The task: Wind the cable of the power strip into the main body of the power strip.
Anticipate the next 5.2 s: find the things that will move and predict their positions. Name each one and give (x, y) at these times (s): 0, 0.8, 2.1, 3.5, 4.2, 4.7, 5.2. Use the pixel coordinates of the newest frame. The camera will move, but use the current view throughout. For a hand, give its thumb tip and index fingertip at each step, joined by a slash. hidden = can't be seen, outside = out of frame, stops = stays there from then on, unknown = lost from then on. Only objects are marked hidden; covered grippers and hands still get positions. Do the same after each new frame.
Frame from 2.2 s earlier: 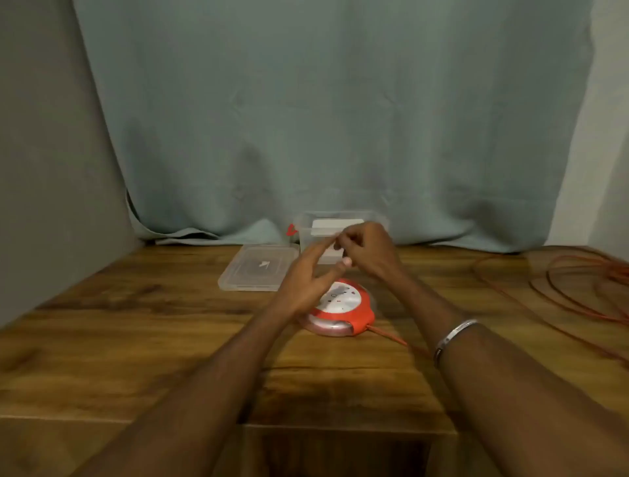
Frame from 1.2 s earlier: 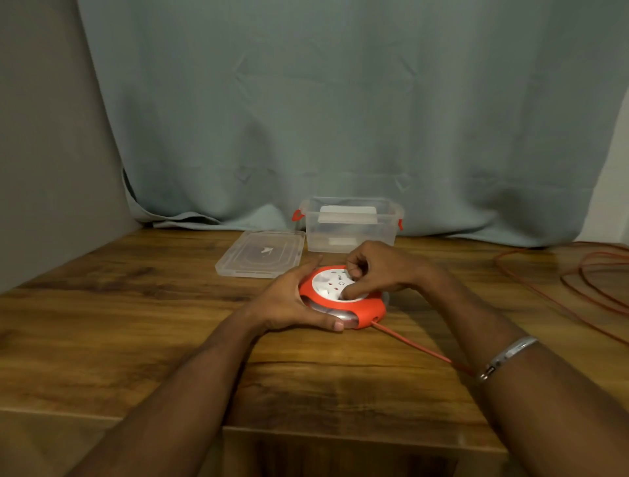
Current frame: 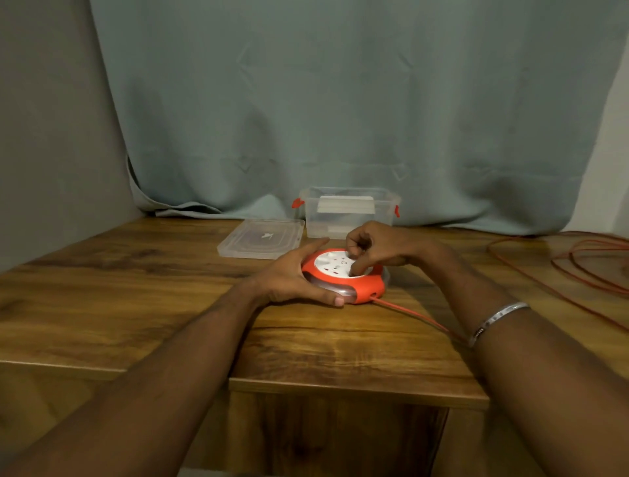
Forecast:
right hand: (354, 275)/(359, 260) (352, 265)/(346, 254) (327, 259)/(353, 265) (326, 261)/(353, 268) (360, 272)/(350, 247) (333, 267)/(357, 260) (370, 269)/(338, 243)

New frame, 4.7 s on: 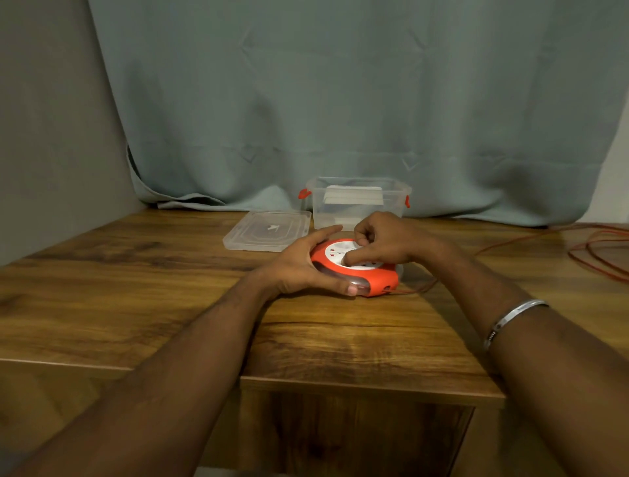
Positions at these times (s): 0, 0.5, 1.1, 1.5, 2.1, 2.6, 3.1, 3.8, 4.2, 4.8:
left hand: (352, 294)/(343, 229) (350, 296)/(342, 227) (352, 293)/(337, 217) (353, 294)/(337, 216) (352, 292)/(334, 213) (352, 291)/(334, 211) (354, 292)/(335, 212) (352, 288)/(333, 201) (355, 289)/(339, 205) (353, 298)/(344, 225)
right hand: (344, 259)/(371, 252) (383, 261)/(349, 235) (361, 266)/(364, 244) (345, 254)/(371, 252) (379, 266)/(360, 235) (355, 264)/(362, 243) (365, 254)/(353, 225) (385, 259)/(344, 209) (373, 266)/(358, 225) (343, 259)/(367, 257)

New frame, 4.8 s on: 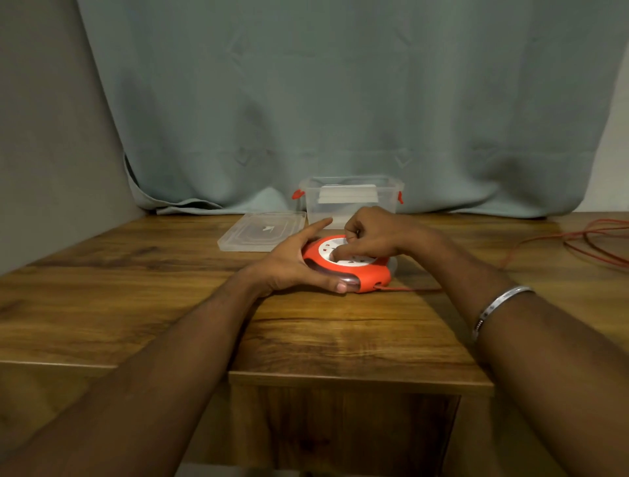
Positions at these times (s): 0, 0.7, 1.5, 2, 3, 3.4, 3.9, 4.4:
right hand: (333, 256)/(357, 253) (373, 260)/(347, 224) (351, 262)/(357, 248) (339, 249)/(359, 244) (357, 259)/(361, 245) (339, 257)/(367, 252) (365, 251)/(347, 233) (375, 259)/(349, 231)

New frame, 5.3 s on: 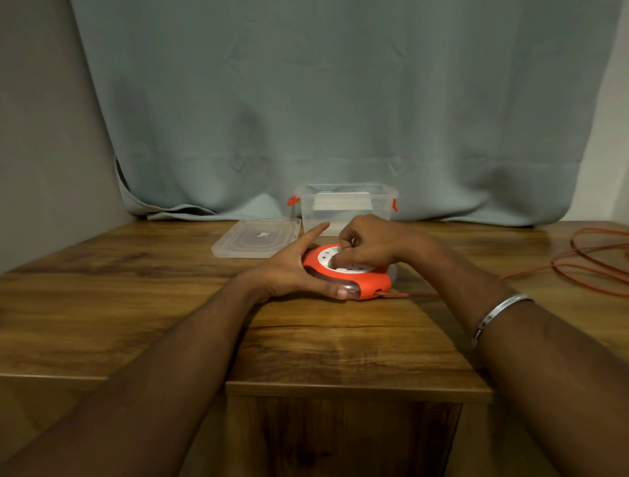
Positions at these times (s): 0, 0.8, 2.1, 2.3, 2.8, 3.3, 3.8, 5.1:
left hand: (343, 295)/(331, 223) (318, 248)/(316, 247) (315, 239)/(325, 228) (316, 240)/(325, 227) (315, 239)/(325, 223) stops
right hand: (330, 261)/(354, 260) (329, 260)/(351, 261) (344, 266)/(362, 259) (331, 261)/(361, 262) (362, 257)/(344, 246) (351, 265)/(356, 250) (330, 259)/(357, 261) (343, 264)/(363, 256)

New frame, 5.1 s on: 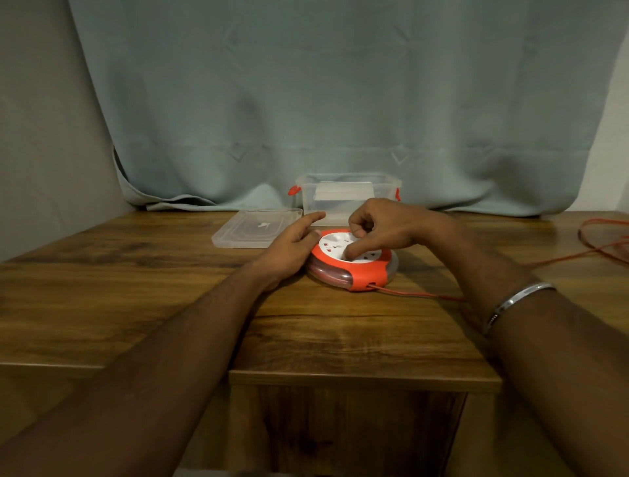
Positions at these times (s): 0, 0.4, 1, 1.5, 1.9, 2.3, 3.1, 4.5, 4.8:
left hand: (317, 228)/(324, 210) (316, 229)/(325, 212) (316, 229)/(324, 212) (315, 228)/(323, 211) (314, 229)/(324, 213) (315, 230)/(325, 215) (318, 232)/(330, 222) (319, 229)/(323, 209) (319, 230)/(316, 206)
right hand: (346, 254)/(366, 245) (341, 243)/(359, 245) (366, 256)/(347, 225) (347, 254)/(353, 240) (332, 251)/(354, 248) (359, 248)/(340, 230) (351, 261)/(351, 239) (380, 251)/(349, 234) (375, 256)/(342, 231)

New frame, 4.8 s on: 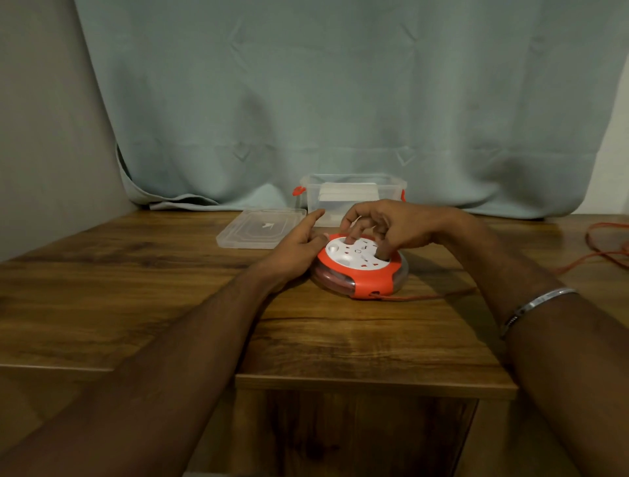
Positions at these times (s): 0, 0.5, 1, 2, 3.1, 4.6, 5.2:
left hand: (325, 232)/(322, 208) (324, 233)/(320, 209) (323, 234)/(319, 209) (323, 233)/(320, 210) (329, 228)/(336, 223) (329, 227)/(333, 219) (328, 227)/(332, 218)
right hand: (382, 259)/(349, 233) (351, 257)/(357, 243) (379, 254)/(352, 233) (348, 257)/(372, 251) (375, 260)/(352, 222) (343, 247)/(354, 247) (373, 262)/(350, 221)

